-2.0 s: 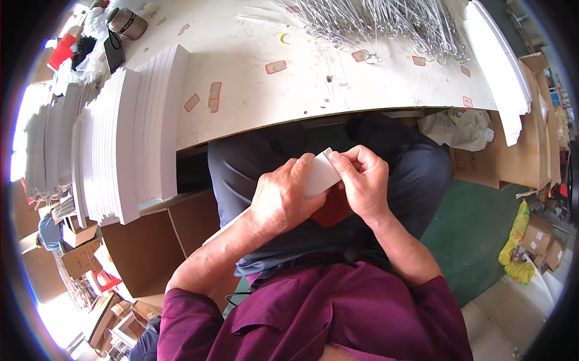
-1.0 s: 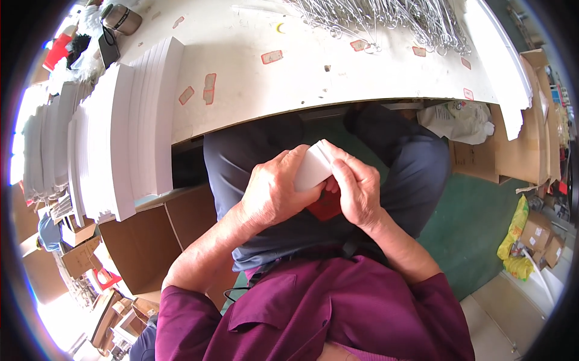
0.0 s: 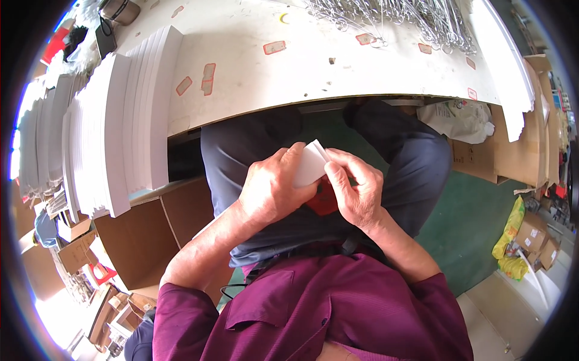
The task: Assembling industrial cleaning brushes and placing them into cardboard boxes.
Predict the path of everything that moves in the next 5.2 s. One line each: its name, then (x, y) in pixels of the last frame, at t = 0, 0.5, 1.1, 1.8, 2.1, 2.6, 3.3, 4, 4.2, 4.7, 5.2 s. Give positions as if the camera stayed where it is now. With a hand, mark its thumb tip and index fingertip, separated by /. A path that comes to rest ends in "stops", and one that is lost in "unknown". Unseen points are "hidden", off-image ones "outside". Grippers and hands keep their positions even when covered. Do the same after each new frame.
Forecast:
long white cardboard box: (308, 167) (313, 169) (316, 162) (257, 136) (232, 67) (211, 67) stops
bunch of white-bristled wire brushes: hidden hidden hidden hidden hidden hidden (379, 14) (353, 55) (353, 62) (390, 115) (383, 130)
left hand: (308, 178)/(303, 145) (312, 183)/(308, 147) (321, 173)/(310, 149) (252, 144)/(250, 129) (226, 38)/(222, 38) (198, 36)/(186, 21) (373, 31)/(378, 51) (354, 99)/(359, 114) (342, 112)/(347, 126) (319, 124)/(326, 134) (306, 109)/(315, 104)
right hand: (327, 164)/(328, 148) (307, 178)/(317, 146) (322, 162)/(319, 138) (344, 114)/(337, 98) (373, 104)/(366, 95) (372, 52)/(372, 40) (386, 73)/(391, 65) (370, 60)/(364, 60) (379, 70)/(371, 31) (392, 117)/(385, 103) (387, 139)/(383, 129)

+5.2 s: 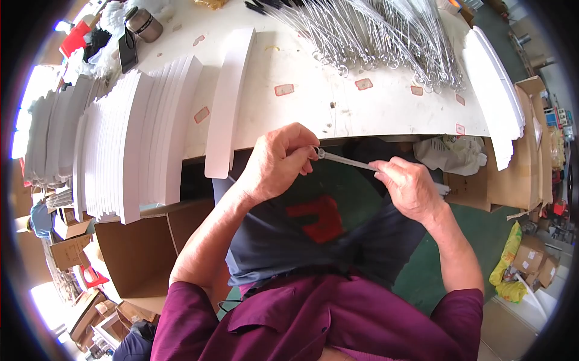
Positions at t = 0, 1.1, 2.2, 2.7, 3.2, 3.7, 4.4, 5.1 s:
bunch of white-bristled wire brushes: (375, 169) (402, 139) (393, 119) (353, 68) (348, 70) (345, 76) (348, 139) (384, 163)
bunch of black-bristled wire brushes: hidden hidden (318, 12) outside outside (310, 24) (330, 109) (386, 186)
left hand: (309, 149)/(317, 144) (338, 81)/(329, 83) (336, 40)/(330, 39) (318, 25)/(319, 18) unknown
right hand: (379, 176)/(376, 168) (403, 138)/(390, 149) (391, 99)/(378, 112) (353, 36)/(340, 43) (351, 35)/(340, 41) (337, 32)/(327, 51) (341, 114)/(329, 137) (388, 143)/(369, 151)

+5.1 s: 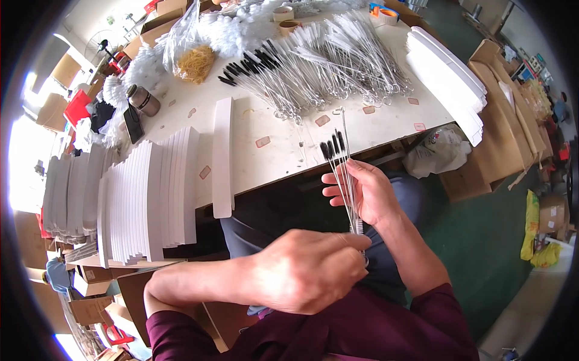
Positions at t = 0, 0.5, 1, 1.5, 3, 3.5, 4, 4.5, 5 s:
long white cardboard box: (223, 155) (223, 155) (223, 155) (223, 155) (237, 134) (225, 143) (219, 153) (222, 150) (261, 133)
bunch of white-bristled wire brushes: (351, 176) (349, 186) (344, 167) (341, 178) (327, 220) (326, 216) (322, 218) (324, 221) (331, 210)
bunch of black-bristled wire brushes: (346, 190) (348, 186) (338, 162) (336, 176) (319, 219) (318, 217) (314, 221) (316, 223) (324, 212)
left hand: (355, 272)/(352, 265) (357, 277)/(354, 274) (318, 191)/(314, 173) (301, 152)/(300, 151) (250, 151)/(256, 141) (248, 160)/(254, 143) (246, 165)/(252, 149) (254, 167)/(260, 151) (290, 189)/(276, 182)
right hand: (349, 159)/(336, 170) (349, 169)/(331, 172) (346, 172)/(341, 173) (346, 184)/(343, 176) (332, 220)/(331, 226) (330, 218)/(331, 233) (324, 221)/(326, 235) (324, 222)/(329, 242) (333, 212)/(337, 226)

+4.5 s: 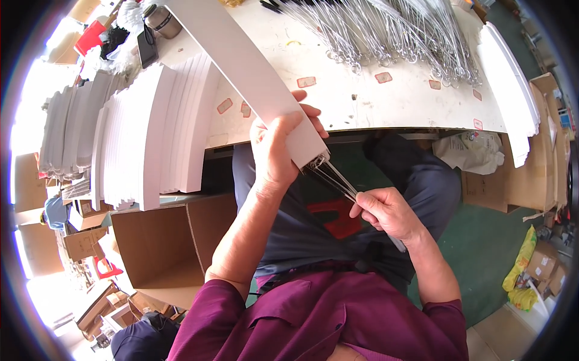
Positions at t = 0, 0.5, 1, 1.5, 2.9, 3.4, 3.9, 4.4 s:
long white cardboard box: (253, 83) (310, 71) (349, 74) (361, 85) (356, 84) (325, 87) (252, 97) (246, 106)
bunch of white-bristled wire brushes: (356, 193) (368, 183) (370, 182) (373, 182) (374, 181) (377, 182) (370, 200) (366, 194)
bunch of black-bristled wire brushes: (346, 193) (359, 183) (361, 182) (364, 180) (364, 178) (365, 177) (355, 201) (354, 194)
left hand: (293, 112)/(301, 93) (330, 149)/(313, 135) (325, 145)/(315, 138) (334, 165)/(326, 158) (323, 155)/(313, 157) (326, 165)/(327, 151) (281, 106)/(287, 97) (277, 107)/(284, 100)
right hand: (357, 195)/(355, 218) (371, 187)/(369, 202) (374, 185)/(371, 200) (376, 183)/(374, 195) (376, 183)/(385, 194) (380, 183)/(379, 194) (373, 201)/(370, 224) (367, 197)/(365, 216)

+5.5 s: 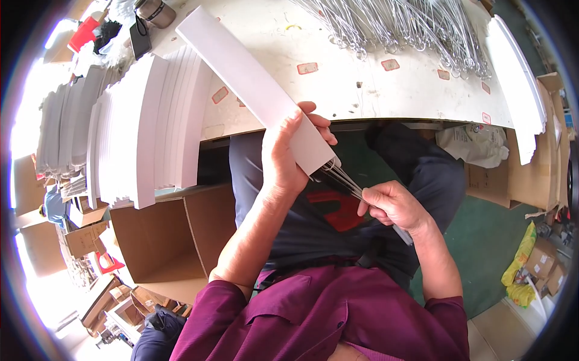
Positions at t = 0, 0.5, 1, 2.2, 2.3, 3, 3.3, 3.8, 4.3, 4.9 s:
long white cardboard box: (257, 94) (265, 114) (270, 111) (335, 202) (336, 200) (337, 193) (337, 192) (337, 196) stops
bunch of white-bristled wire brushes: (360, 192) (345, 169) (366, 167) (376, 203) (385, 201) (366, 183) (362, 182) stops
left hand: (292, 112)/(311, 106) (303, 124)/(324, 124) (299, 114)/(323, 114) (335, 217)/(340, 184) (333, 216)/(337, 184) (337, 205)/(334, 173) (338, 206)/(332, 172) (333, 208)/(331, 172) (331, 209)/(329, 173) (329, 212)/(330, 174)
right hand: (363, 191)/(363, 216) (345, 167)/(346, 182) (367, 178)/(370, 161) (367, 213)/(375, 167) (370, 211)/(381, 161) (380, 179)/(385, 159) (371, 182)/(374, 174) stops

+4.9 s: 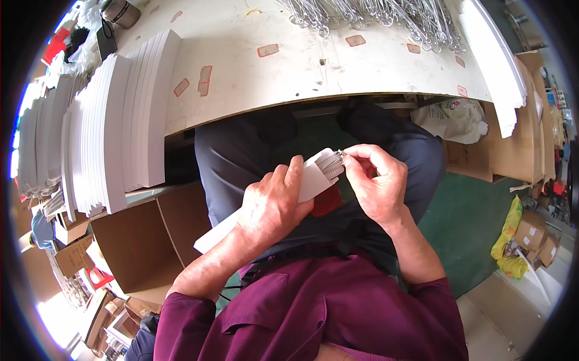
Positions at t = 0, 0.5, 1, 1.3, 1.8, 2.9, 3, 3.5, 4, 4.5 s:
left hand: (303, 197)/(299, 157) (302, 199)/(298, 157) (304, 201)/(301, 160) (305, 202)/(303, 161) (309, 204)/(306, 153) (311, 193)/(303, 157) (311, 192)/(301, 157) (308, 199)/(303, 165) (309, 204)/(304, 170) (311, 203)/(301, 166)
right hand: (347, 159)/(349, 155) (347, 156)/(346, 150) (343, 159)/(339, 157) (331, 170)/(330, 168) (338, 176)/(331, 160) (317, 172)/(318, 173) (316, 170)/(318, 172) (320, 170)/(321, 173) (320, 175)/(320, 179) (308, 190)/(310, 163)

